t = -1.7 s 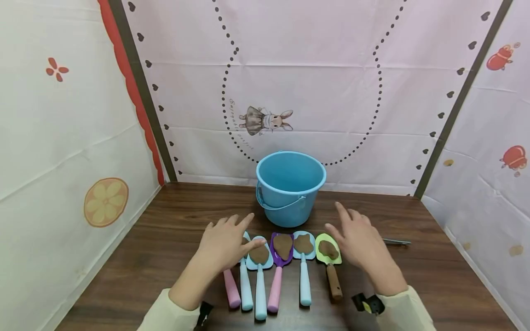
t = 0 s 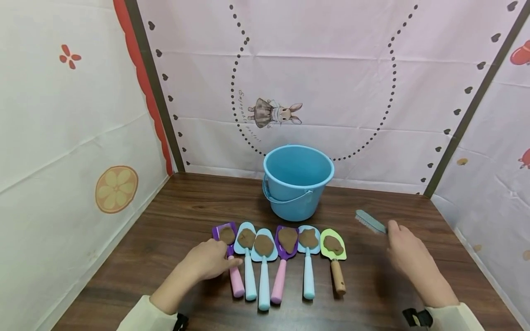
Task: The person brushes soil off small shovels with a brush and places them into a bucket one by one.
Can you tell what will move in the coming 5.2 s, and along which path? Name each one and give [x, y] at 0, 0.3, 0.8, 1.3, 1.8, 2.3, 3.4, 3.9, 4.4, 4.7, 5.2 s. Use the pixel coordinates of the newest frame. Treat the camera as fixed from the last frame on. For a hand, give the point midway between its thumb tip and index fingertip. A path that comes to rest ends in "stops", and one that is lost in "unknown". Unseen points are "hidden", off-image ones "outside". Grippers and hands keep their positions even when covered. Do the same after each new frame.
gray-blue scrub brush: [378, 226] [350, 224] [312, 238] [318, 232] [322, 230] [323, 228] [295, 227] [298, 221] [312, 213] [295, 224] [314, 214]
square purple shovel with pink handle: [233, 260] [233, 260] [234, 260] [224, 257] [212, 245] [217, 227] [297, 208] [277, 218] [278, 219] [290, 204] [281, 220]
left hand: [222, 263] [224, 264] [224, 267] [213, 267] [198, 249] [203, 233] [262, 226] [264, 221] [264, 223] [264, 225] [268, 224]
right hand: [376, 234] [345, 234] [311, 245] [316, 243] [320, 242] [320, 241] [293, 240] [298, 233] [311, 224] [296, 231] [314, 222]

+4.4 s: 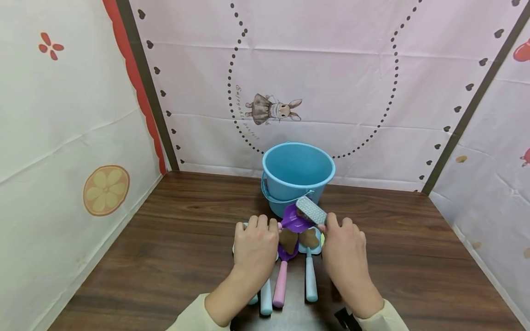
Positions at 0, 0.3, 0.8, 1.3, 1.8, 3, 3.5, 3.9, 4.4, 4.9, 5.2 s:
gray-blue scrub brush: [316, 214] [299, 227] [318, 215] [320, 215] [317, 216] [337, 206] [312, 216] [327, 209] [331, 206] [347, 202] [347, 201]
square purple shovel with pink handle: [284, 223] [297, 206] [288, 224] [288, 225] [289, 225] [286, 223] stops
right hand: [313, 225] [298, 233] [317, 223] [320, 224] [316, 226] [332, 220] [312, 225] [323, 221] [329, 217] [345, 215] [345, 215]

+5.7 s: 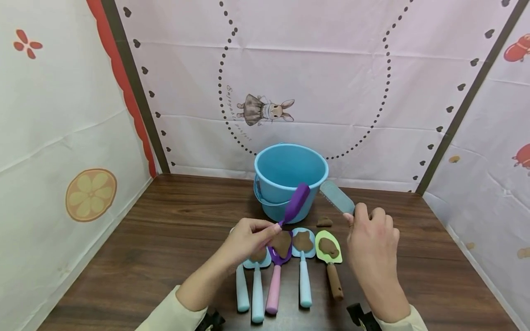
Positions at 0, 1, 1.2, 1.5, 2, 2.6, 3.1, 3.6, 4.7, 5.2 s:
gray-blue scrub brush: [342, 201] [291, 227] [299, 222] [331, 203] [299, 223] [312, 215] [335, 202] [313, 215] [312, 215] [332, 206]
square purple shovel with pink handle: [282, 223] [280, 237] [285, 235] [290, 237] stops
left hand: [271, 230] [274, 235] [276, 236] stops
right hand: [341, 217] [293, 235] [300, 231] [327, 218] [302, 232] [312, 226] [331, 219] [314, 227] [311, 228] [327, 223]

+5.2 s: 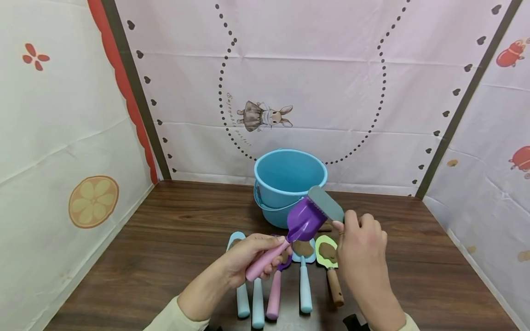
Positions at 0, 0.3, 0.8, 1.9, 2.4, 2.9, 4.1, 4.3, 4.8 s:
gray-blue scrub brush: [331, 209] [293, 233] [335, 207] [343, 204] [345, 204] [343, 205] stops
square purple shovel with pink handle: [288, 241] [281, 243] [288, 242] [287, 240] [279, 234] [275, 186] [293, 187] hidden hidden
left hand: [276, 243] [274, 242] [275, 245] [275, 244] [267, 236] [261, 192] [274, 181] stops
right hand: [326, 226] [296, 243] [332, 223] [341, 222] [341, 222] [340, 224] [337, 222] stops

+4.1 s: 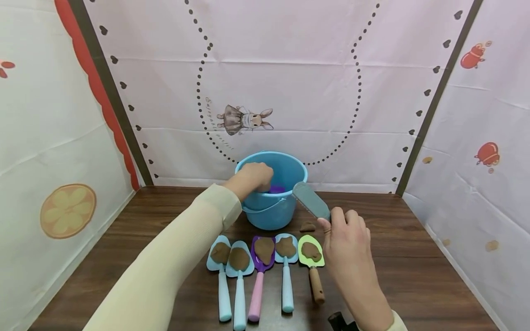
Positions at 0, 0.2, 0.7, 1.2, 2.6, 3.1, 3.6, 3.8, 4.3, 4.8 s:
light blue shovel: [222, 276] [222, 276] [222, 276] [222, 276] [222, 276] [217, 279] [216, 267] [216, 268] [205, 265] [195, 258]
left hand: [256, 184] [256, 182] [256, 182] [267, 175] [220, 254] [212, 287] [210, 290] [208, 288] [200, 278] [182, 270]
right hand: [314, 223] [314, 223] [312, 224] [311, 225] [307, 228] stops

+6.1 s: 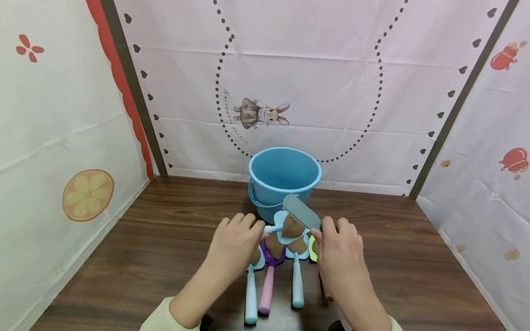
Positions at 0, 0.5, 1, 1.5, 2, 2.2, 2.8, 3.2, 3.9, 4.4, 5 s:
gray-blue scrub brush: [308, 217] [298, 222] [283, 217] [283, 215] [298, 209] [296, 209] [289, 215] [304, 207] [290, 216] [307, 206] [289, 218]
light blue shovel: [270, 230] [267, 219] [264, 215] [263, 217] [267, 219] stops
left hand: [252, 231] [252, 218] [251, 216] [252, 217] [254, 221] stops
right hand: [306, 232] [297, 236] [281, 231] [282, 227] [296, 220] [293, 224] [289, 225] [302, 220] [290, 227] [303, 222] [288, 228]

